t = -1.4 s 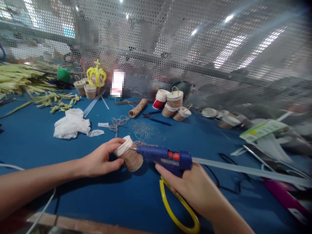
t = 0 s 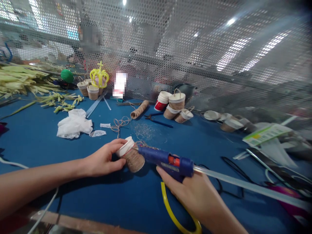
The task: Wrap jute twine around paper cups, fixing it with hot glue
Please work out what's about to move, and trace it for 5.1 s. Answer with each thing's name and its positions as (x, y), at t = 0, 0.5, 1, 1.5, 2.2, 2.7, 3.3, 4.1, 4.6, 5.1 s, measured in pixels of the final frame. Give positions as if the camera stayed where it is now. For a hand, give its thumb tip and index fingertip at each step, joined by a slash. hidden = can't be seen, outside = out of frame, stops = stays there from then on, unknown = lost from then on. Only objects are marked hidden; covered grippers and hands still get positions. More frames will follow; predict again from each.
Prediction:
twine-wrapped paper cup: (132, 155) (132, 156) (126, 144) (130, 153) (132, 160) (134, 165) (130, 166) (131, 169) stops
blue hot glue gun: (169, 162) (169, 154) (172, 129) (159, 130) (158, 133) stops
jute twine strand: (121, 124) (121, 124) (121, 124) (121, 124) (122, 126) (123, 126) (126, 127) stops
left hand: (125, 160)/(133, 157) (124, 160)/(133, 157) (123, 148)/(128, 142) (123, 159)/(129, 159) (124, 165)/(131, 162) (126, 169)/(132, 168) (126, 168)/(132, 166) (124, 172)/(127, 172) (122, 176)/(124, 178) (123, 175)/(122, 177)
right hand: (160, 171)/(156, 166) (160, 160)/(167, 174) (166, 131)/(166, 139) (158, 130)/(160, 132) (146, 142)/(144, 141) (143, 148)/(140, 149) (151, 143)/(152, 141) (144, 146)/(145, 144) (140, 149)/(142, 147) (137, 151)/(138, 149)

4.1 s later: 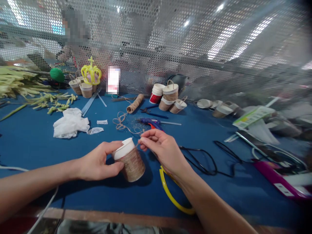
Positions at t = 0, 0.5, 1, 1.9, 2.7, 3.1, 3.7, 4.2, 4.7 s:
twine-wrapped paper cup: (130, 161) (130, 162) (131, 162) (129, 146) (129, 145) (129, 146) (130, 142) (129, 140) (128, 142)
left hand: (123, 164)/(127, 164) (123, 167)/(125, 170) (123, 166)/(122, 168) (123, 147)/(132, 147) (122, 146)/(131, 149) (123, 147)/(132, 150) (123, 147)/(129, 148) (118, 130)/(113, 135) (121, 135)/(123, 142)
right hand: (141, 138)/(142, 136) (137, 141)/(139, 139) (135, 143)/(136, 141) (130, 150)/(130, 136) (130, 149)/(131, 135) (131, 149)/(131, 136) (131, 149)/(133, 133) (130, 150)/(134, 130) (128, 154)/(131, 133)

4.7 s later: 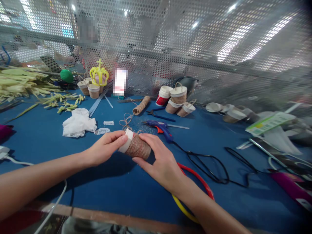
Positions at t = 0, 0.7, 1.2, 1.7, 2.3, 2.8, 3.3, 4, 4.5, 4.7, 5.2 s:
twine-wrapped paper cup: (136, 145) (136, 175) (134, 177) (130, 157) (132, 149) (132, 149) (129, 149) (131, 149) stops
blue hot glue gun: (162, 127) (162, 127) (162, 127) (161, 127) (176, 127) (172, 149) (165, 157) (166, 155) (167, 151) stops
left hand: (129, 137)/(131, 144) (137, 155)/(129, 168) (140, 155)/(130, 168) (131, 140)/(122, 150) (131, 138)/(122, 149) (130, 136)/(124, 149) (130, 137)/(131, 147) (129, 137)/(131, 147) (129, 138)/(122, 149) stops
right hand: (135, 156)/(139, 136) (142, 144)/(131, 141) (137, 145)/(127, 144) (161, 131)/(162, 128) (164, 133)/(165, 138) (160, 157)/(170, 168) (155, 160)/(161, 166) (156, 160)/(161, 166) (160, 154)/(165, 165) (160, 154)/(165, 165) (162, 154)/(170, 167)

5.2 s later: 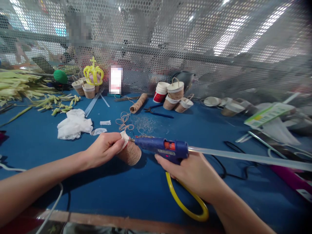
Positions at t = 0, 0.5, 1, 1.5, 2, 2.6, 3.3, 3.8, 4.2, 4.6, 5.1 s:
twine-wrapped paper cup: (129, 150) (128, 150) (129, 150) (128, 151) (129, 150) (127, 150) (128, 150) (127, 146) (126, 145) (127, 158) (132, 153)
blue hot glue gun: (165, 148) (163, 155) (165, 143) (164, 154) (165, 143) (162, 154) (165, 145) (170, 130) stops
left hand: (124, 139)/(116, 150) (124, 139)/(120, 150) (124, 141)/(116, 152) (124, 139)/(120, 151) (124, 140)/(117, 151) (124, 138)/(121, 150) (124, 139)/(118, 151) (123, 137)/(115, 147) (123, 138)/(113, 148) (127, 146)/(118, 156) (130, 148)/(129, 133)
right hand: (159, 152)/(168, 165) (157, 156)/(156, 163) (157, 152)/(168, 163) (158, 155)/(157, 163) (156, 151)/(166, 162) (156, 157)/(157, 163) (157, 152)/(166, 162) (162, 137)/(170, 146) (166, 128)/(170, 135) (141, 136)/(136, 124) (136, 137)/(138, 144)

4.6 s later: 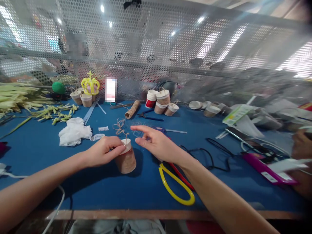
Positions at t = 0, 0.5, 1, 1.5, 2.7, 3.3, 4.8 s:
twine-wrapped paper cup: (125, 157) (129, 152) (125, 143) (124, 141) (124, 142) (124, 141) (125, 150)
jute twine strand: (120, 127) (122, 127) (124, 124) (128, 125) (129, 125) (131, 125) (133, 130)
left hand: (125, 146)/(117, 156) (128, 148)/(125, 136) (131, 147)/(121, 131) (129, 148)/(118, 128) (128, 144)/(126, 132) (125, 143)/(129, 134) (124, 155)/(124, 154)
right hand: (136, 137)/(132, 128) (132, 139)/(134, 144) (136, 136)/(136, 140) (136, 146)/(134, 151) (136, 145)/(135, 150) (134, 141)/(139, 139) (130, 155)/(129, 157)

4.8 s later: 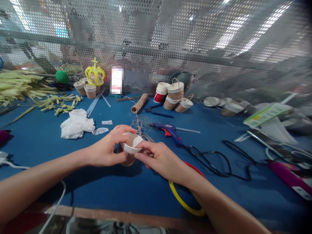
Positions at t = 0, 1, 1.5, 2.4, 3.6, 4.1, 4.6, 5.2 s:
twine-wrapped paper cup: (130, 148) (130, 148) (131, 145) (116, 120) (120, 122) (122, 124) (121, 127) (122, 129)
blue hot glue gun: (169, 130) (169, 130) (169, 130) (172, 129) (164, 116) stops
scissors with red and yellow handles: (172, 183) (172, 183) (172, 183) (172, 183) (179, 164) (177, 126) (154, 136) (156, 140)
left hand: (128, 154)/(128, 154) (126, 154)/(134, 152) (128, 153)/(135, 139) (121, 124)/(119, 118) (122, 121)/(122, 120) (124, 124)/(125, 121) (127, 132)/(124, 122) (127, 135)/(123, 123)
right hand: (135, 154)/(133, 156) (135, 154)/(133, 155) (136, 151)/(135, 154) (176, 135)/(178, 138) (189, 175)/(184, 161) (172, 145)/(163, 127) (145, 157)/(149, 135) (146, 148)/(152, 142)

